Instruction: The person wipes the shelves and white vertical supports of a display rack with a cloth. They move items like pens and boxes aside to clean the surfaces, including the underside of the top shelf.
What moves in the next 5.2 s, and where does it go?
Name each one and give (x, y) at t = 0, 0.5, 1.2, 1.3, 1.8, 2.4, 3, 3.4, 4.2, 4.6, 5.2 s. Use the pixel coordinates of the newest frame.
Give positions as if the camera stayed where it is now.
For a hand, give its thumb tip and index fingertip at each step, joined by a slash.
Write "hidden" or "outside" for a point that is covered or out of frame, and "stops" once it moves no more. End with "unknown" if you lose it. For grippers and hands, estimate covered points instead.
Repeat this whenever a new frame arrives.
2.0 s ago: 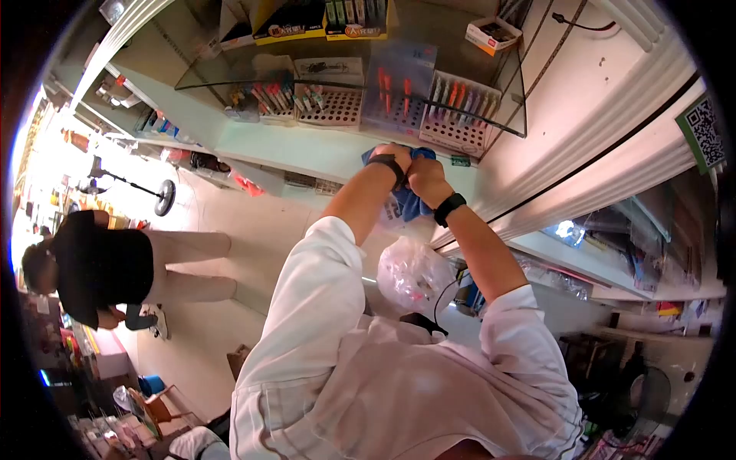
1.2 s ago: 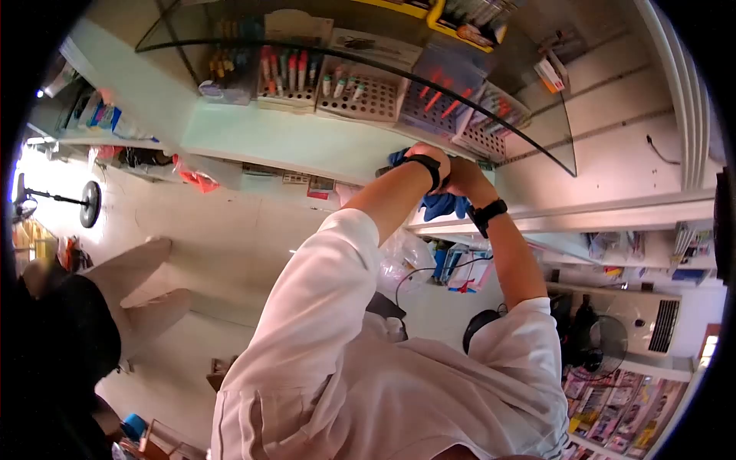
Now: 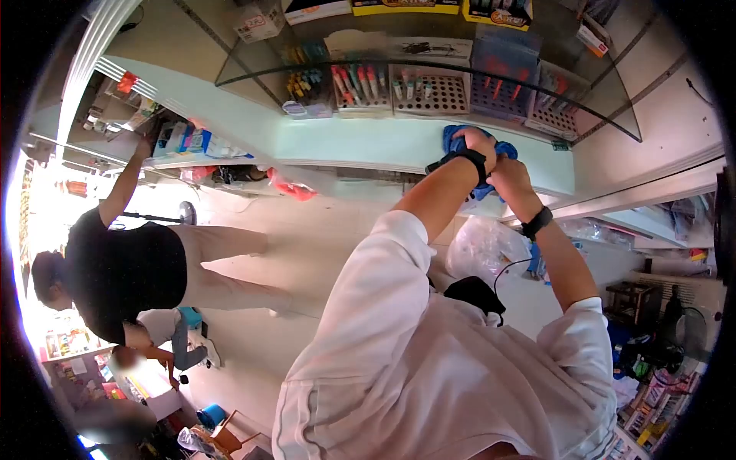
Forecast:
blue cleaning cloth: (483, 159) (440, 160) (466, 156) (477, 160) (465, 159) (479, 160) (529, 172) (525, 168) (400, 144) (318, 141) (404, 151)
left hand: (480, 164)/(484, 141) (431, 168)/(440, 137) (456, 167)/(466, 133) (467, 171)/(478, 139) (456, 178)/(462, 154) (465, 175)/(470, 152) (518, 184)/(526, 163) (516, 187)/(523, 163) (393, 162)/(395, 130) (322, 158)/(313, 129) (401, 171)/(404, 146)
right hand: (490, 180)/(493, 171) (449, 169)/(453, 163) (469, 167)/(479, 158) (480, 174)/(491, 163) (482, 175)/(480, 173) (492, 174)/(490, 161) (537, 189)/(540, 176) (536, 186)/(535, 175) (421, 159)/(417, 149) (336, 146)/(332, 137) (418, 183)/(421, 155)

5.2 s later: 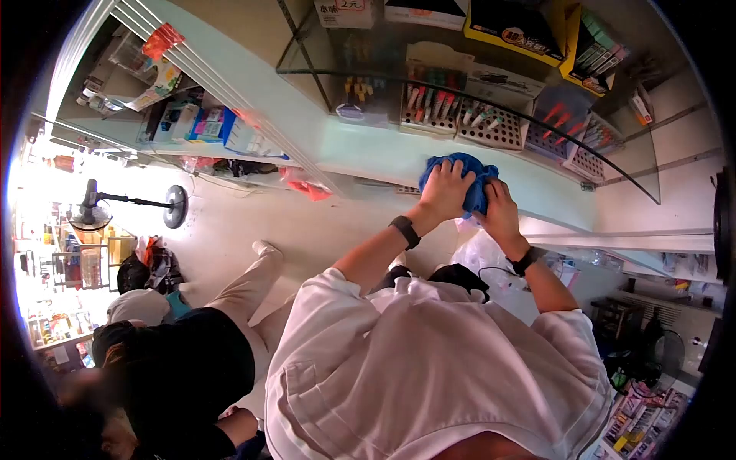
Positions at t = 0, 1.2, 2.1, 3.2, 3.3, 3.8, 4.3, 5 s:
blue cleaning cloth: (466, 181) (537, 201) (562, 209) (369, 157) (353, 155) (403, 163) (446, 167) (428, 158)
left hand: (461, 201)/(469, 176) (536, 214)/(542, 194) (554, 225)/(571, 202) (368, 178)/(367, 147) (352, 175)/(351, 142) (397, 175)/(407, 158) (445, 178)/(446, 137) (425, 179)/(428, 154)
right hand: (474, 213)/(482, 188) (541, 225)/(553, 204) (569, 224)/(573, 212) (388, 167)/(381, 156) (369, 162)/(363, 149) (424, 190)/(421, 165) (443, 179)/(458, 143) (438, 184)/(439, 158)

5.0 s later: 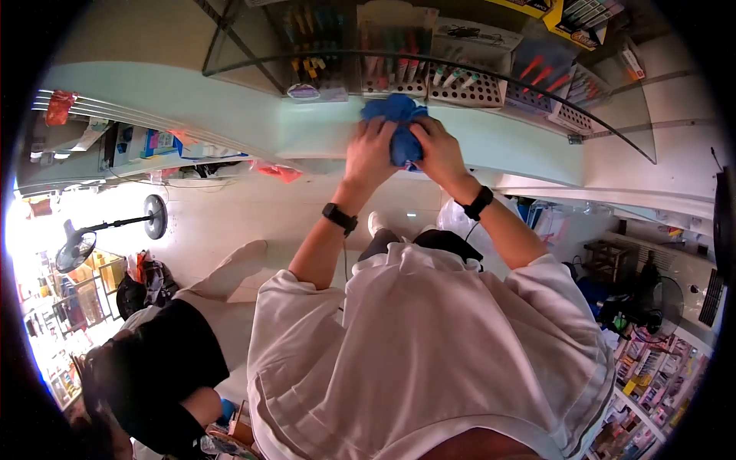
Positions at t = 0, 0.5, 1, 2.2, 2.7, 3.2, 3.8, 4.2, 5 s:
blue cleaning cloth: (398, 129) (405, 148) (367, 131) (350, 137) (412, 153) (461, 137) (570, 197) (554, 152) (542, 166)
left hand: (397, 152)/(397, 126) (400, 174)/(399, 148) (367, 154)/(360, 133) (349, 163)/(344, 142) (407, 182)/(406, 156) (459, 163)/(457, 136) (560, 212)/(570, 193) (546, 168)/(553, 145) (535, 189)/(546, 163)
right hand: (413, 155)/(410, 129) (418, 173)/(413, 149) (385, 156)/(375, 127) (371, 165)/(360, 138) (425, 182)/(418, 155) (467, 163)/(470, 137) (565, 219)/(575, 195) (553, 172)/(564, 149) (543, 188)/(552, 165)

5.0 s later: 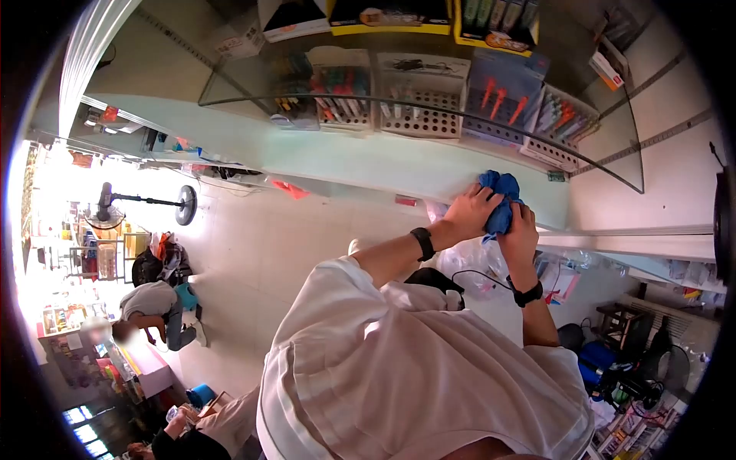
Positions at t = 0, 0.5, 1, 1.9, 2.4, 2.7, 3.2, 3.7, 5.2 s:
blue cleaning cloth: (499, 200) (394, 175) (262, 174) (216, 174) (225, 173) (208, 165) (193, 178) (234, 105) (480, 131)
left hand: (489, 225)/(501, 196) (386, 197)/(389, 170) (265, 192)/(256, 171) (226, 184)/(203, 162) (236, 182)/(215, 163) (224, 173)/(199, 155) (210, 183)/(183, 171) (241, 126)/(224, 89) (478, 164)/(491, 108)
right hand: (501, 225)/(510, 200) (400, 201)/(402, 175) (280, 187)/(264, 167) (231, 181)/(214, 160) (238, 182)/(227, 160) (219, 173)/(206, 152) (203, 187)/(185, 166) (258, 118)/(242, 88) (500, 156)/(511, 121)

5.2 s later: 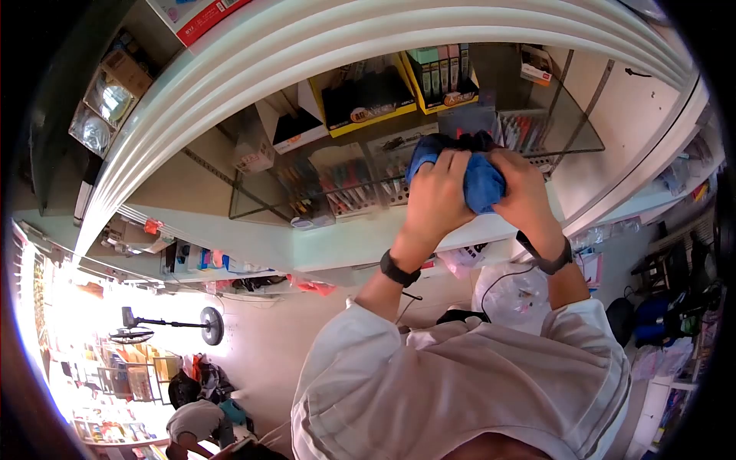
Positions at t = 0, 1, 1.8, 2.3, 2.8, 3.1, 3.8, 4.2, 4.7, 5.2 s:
blue cleaning cloth: (466, 172) (481, 137) (401, 175) (366, 200) (175, 265) (197, 259) (192, 255) (176, 246) (184, 231) (180, 251)
left hand: (474, 197)/(467, 154) (474, 151)/(472, 112) (406, 195)/(393, 151) (366, 212)/(352, 178) (194, 266)/(159, 263) (217, 264)/(182, 252) (206, 253)/(180, 241) (194, 248)/(161, 239) (202, 234)/(177, 225) (182, 248)/(167, 242)
right hand: (486, 183)/(483, 156) (496, 143)/(487, 109) (427, 186)/(414, 157) (378, 205)/(371, 173) (192, 268)/(162, 253) (209, 268)/(184, 250) (197, 266)/(175, 238) (185, 256)/(166, 219) (202, 224)/(199, 196) (184, 271)/(159, 231)

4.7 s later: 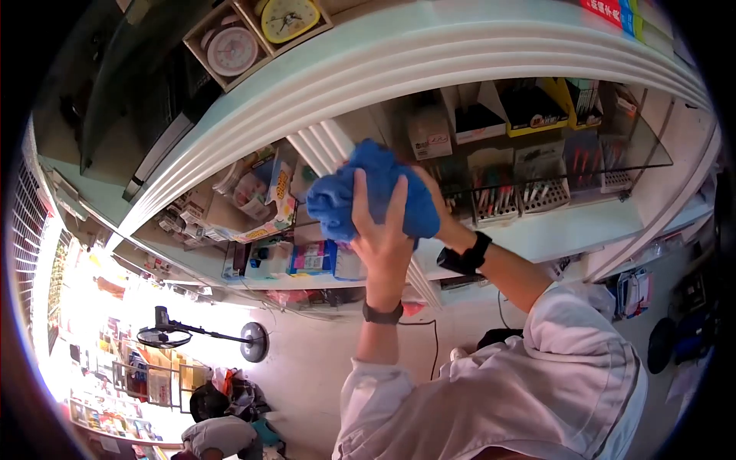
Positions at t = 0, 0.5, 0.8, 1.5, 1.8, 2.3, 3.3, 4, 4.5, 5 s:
blue cleaning cloth: (370, 198) (361, 223) (344, 215) (332, 206) (346, 228) (327, 237) (271, 248) (279, 241) (254, 249) (305, 243)
left hand: (410, 202)/(398, 178) (347, 225)/(322, 215) (335, 205)/(316, 192) (337, 211)/(321, 181) (353, 244)/(336, 206) (336, 242)/(314, 217) (277, 247)/(258, 239) (289, 242)/(266, 229) (266, 248)/(247, 242) (314, 248)/(295, 232)
right hand: (393, 194)/(386, 164) (369, 249)/(366, 180) (349, 232)/(340, 189) (349, 228)/(327, 204) (362, 246)/(340, 225) (347, 246)/(332, 215) (285, 257)/(268, 238) (293, 247)/(278, 228) (262, 253)/(249, 240) (313, 249)/(297, 231)

